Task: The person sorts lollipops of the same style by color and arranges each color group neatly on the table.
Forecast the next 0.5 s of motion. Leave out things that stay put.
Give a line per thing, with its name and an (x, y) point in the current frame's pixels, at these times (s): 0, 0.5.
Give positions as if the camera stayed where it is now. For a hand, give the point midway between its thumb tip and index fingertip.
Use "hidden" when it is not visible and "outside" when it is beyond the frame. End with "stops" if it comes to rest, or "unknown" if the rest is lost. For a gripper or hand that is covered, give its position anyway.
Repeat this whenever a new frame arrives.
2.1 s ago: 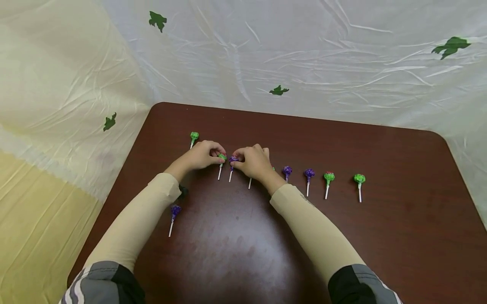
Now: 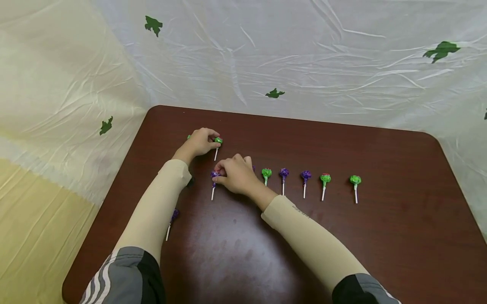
purple lollipop: (215, 181) (193, 226)
right hand: (223, 177) (202, 218)

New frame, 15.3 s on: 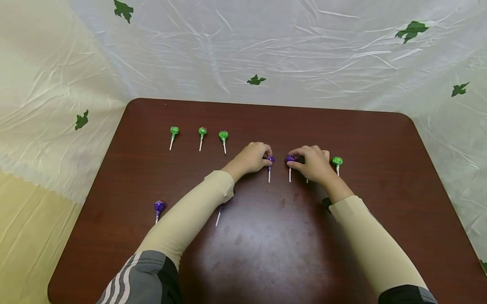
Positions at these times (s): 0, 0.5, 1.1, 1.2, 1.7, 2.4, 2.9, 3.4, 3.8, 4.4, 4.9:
purple lollipop: (270, 165) (270, 165) (270, 165) (270, 166) (273, 171) (269, 197) (262, 208) stops
left hand: (279, 160) (279, 161) (279, 161) (279, 162) (281, 167) (277, 192) (272, 201) stops

